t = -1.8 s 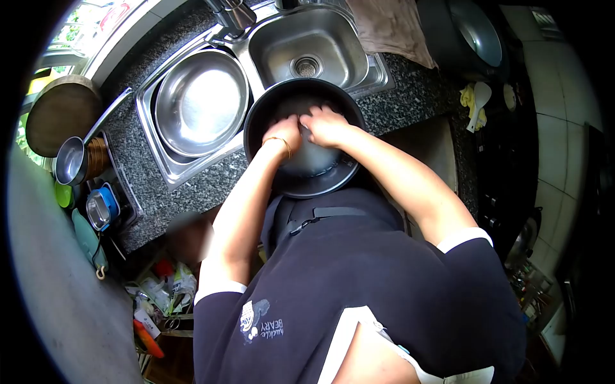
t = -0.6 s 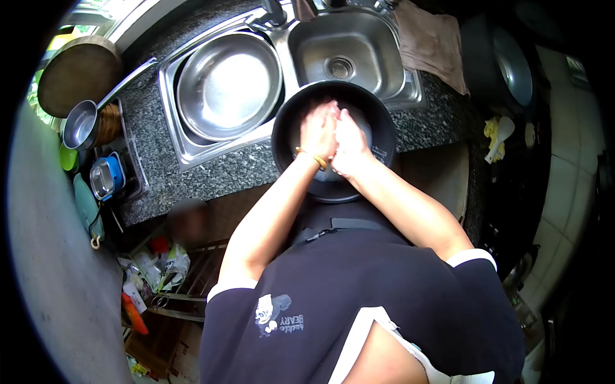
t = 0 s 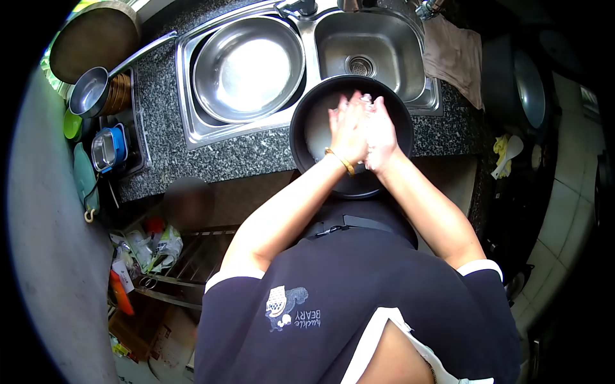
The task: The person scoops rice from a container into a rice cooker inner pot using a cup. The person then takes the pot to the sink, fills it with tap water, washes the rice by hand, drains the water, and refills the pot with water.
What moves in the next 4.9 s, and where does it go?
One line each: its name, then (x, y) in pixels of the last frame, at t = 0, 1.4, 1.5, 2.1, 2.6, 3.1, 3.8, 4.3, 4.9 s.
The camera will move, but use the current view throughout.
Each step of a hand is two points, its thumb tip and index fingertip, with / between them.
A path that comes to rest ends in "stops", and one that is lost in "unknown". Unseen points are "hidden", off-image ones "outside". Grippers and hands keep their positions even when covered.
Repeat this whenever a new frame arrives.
wet white rice: (365, 130) (364, 133) (362, 133) (366, 138) (355, 138) (360, 127) (369, 135) (370, 139) (353, 146)
left hand: (367, 112)/(366, 99) (368, 116)/(374, 103) (367, 115)/(370, 106) (365, 125)/(364, 108) (349, 110)/(339, 93) (351, 99)/(366, 110) (378, 123)/(379, 113) (376, 114)/(370, 103) (367, 158)/(368, 152)
right hand: (376, 99)/(350, 94) (372, 108)/(349, 101) (370, 109)/(347, 104) (388, 109)/(359, 100) (376, 127)/(373, 125) (383, 107)/(369, 108) (381, 108)/(355, 100) (395, 109)/(354, 101) (371, 96)/(366, 97)

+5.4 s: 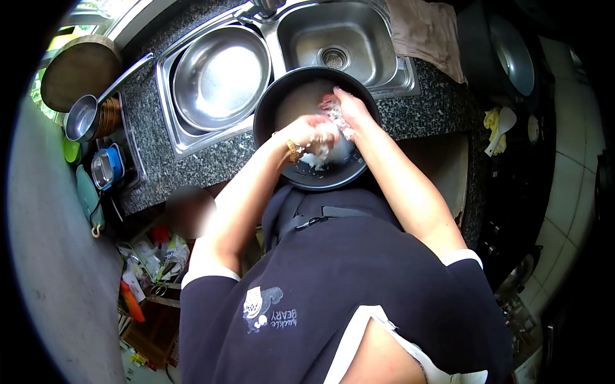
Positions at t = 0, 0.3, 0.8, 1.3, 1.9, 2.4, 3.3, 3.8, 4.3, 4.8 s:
wet white rice: (328, 127) (326, 122) (329, 127) (324, 134) (309, 110) (323, 121) (317, 132) (316, 118) (326, 121) (332, 135)
left hand: (334, 137)/(335, 132) (327, 105)/(328, 95) (324, 106)/(323, 97) (313, 103)/(313, 100) (280, 98)/(299, 90) (319, 101)/(320, 89) (311, 135)/(309, 110) (318, 127)/(313, 112) (329, 105)/(328, 93) (319, 101)/(314, 99)
right hand: (332, 89)/(320, 95) (329, 92)/(303, 93) (336, 100)/(310, 96) (328, 106)/(300, 105) (321, 89)/(311, 89) (329, 93)/(304, 95) (327, 133)/(318, 106) (317, 126)/(314, 122) (322, 105)/(307, 96) (334, 101)/(303, 108)

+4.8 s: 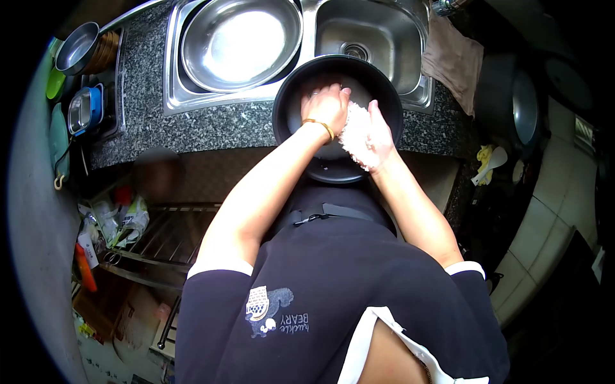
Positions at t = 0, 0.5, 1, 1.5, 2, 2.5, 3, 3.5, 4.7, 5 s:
wet white rice: (354, 130) (328, 95) (348, 125) (352, 126) (353, 122) (338, 137) (343, 111) (330, 119) (347, 116) (356, 121)
left hand: (349, 92)/(341, 89) (309, 79)/(324, 79) (357, 101)/(355, 90) (356, 103)/(352, 89) (347, 93)/(342, 94) (338, 156)/(344, 142) (347, 109)/(339, 115) (324, 84)/(326, 92) (354, 105)/(358, 91) (362, 108)/(360, 92)
right hand: (369, 98)/(338, 95) (354, 76)/(346, 83) (367, 96)/(344, 88) (377, 100)/(344, 87) (377, 93)/(344, 96) (369, 78)/(353, 83) (359, 82)/(351, 83) (325, 134)/(322, 123) (361, 94)/(337, 86) (366, 96)/(344, 91)

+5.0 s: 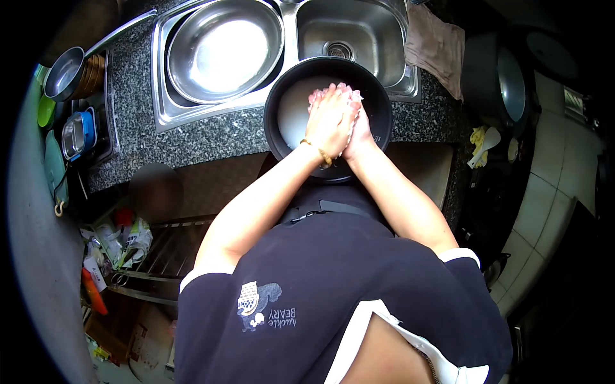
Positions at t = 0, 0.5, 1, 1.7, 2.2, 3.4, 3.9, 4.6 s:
wet white rice: (346, 117) (344, 116) (346, 117) (351, 120) (325, 117) (310, 114) (338, 121) (336, 119)
left hand: (350, 104)/(347, 88) (347, 105)/(346, 92) (353, 102)/(349, 88) (353, 118)/(343, 92) (311, 90)/(305, 85) (278, 87)/(310, 84) (339, 102)/(325, 77) (330, 89)/(326, 86)
right hand: (353, 92)/(331, 89) (355, 92)/(329, 85) (363, 92)/(330, 83) (373, 94)/(334, 88) (342, 89)/(335, 88) (355, 86)/(337, 93) (352, 99)/(323, 86) (340, 98)/(321, 97)

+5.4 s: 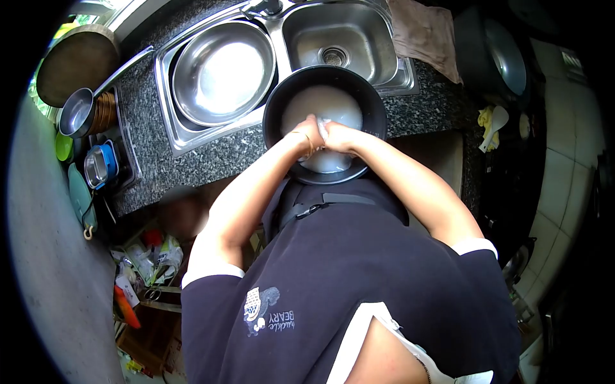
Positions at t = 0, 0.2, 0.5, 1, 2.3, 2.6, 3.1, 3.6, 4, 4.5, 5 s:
wet white rice: (322, 131) (326, 125) (337, 120) (339, 119) (345, 122) (339, 128) (322, 123) (326, 121) (324, 128) stops
left hand: (325, 146)/(312, 123) (322, 137)/(327, 105) (342, 112)/(332, 92) (339, 105)/(340, 89) (342, 110)/(340, 95) (328, 101)/(324, 90) (345, 135)/(340, 106) (343, 133)/(340, 111) (319, 142)/(307, 131) (305, 137)/(299, 137) (305, 137)/(300, 135)
right hand: (325, 143)/(317, 134) (329, 116)/(314, 114) (338, 94)/(316, 90) (352, 88)/(317, 87) (358, 85)/(329, 90) (349, 94)/(316, 96) (338, 90)/(337, 103) (332, 95)/(332, 101) (321, 115)/(321, 104) (307, 142)/(290, 119) (311, 130)/(306, 116)

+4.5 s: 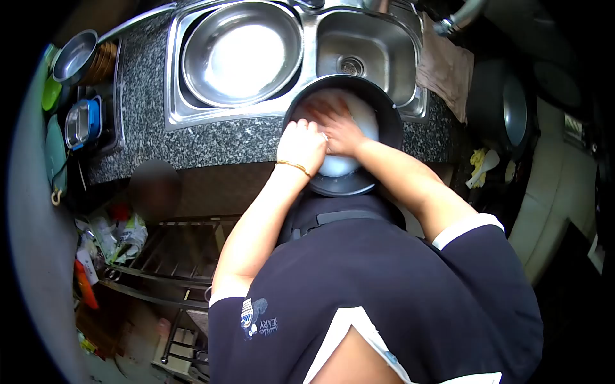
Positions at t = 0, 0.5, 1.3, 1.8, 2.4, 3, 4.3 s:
left hand: (321, 143)/(314, 141) (322, 143)/(316, 140) (323, 145)/(318, 142) (309, 150)/(306, 146) (340, 143)/(345, 125) (347, 145)/(351, 112) (327, 129)/(324, 125)
right hand: (317, 147)/(306, 120) (326, 136)/(324, 121) (364, 115)/(358, 123) (360, 129)/(354, 119) (359, 135)/(358, 115) (385, 108)/(365, 102) (343, 126)/(340, 115)

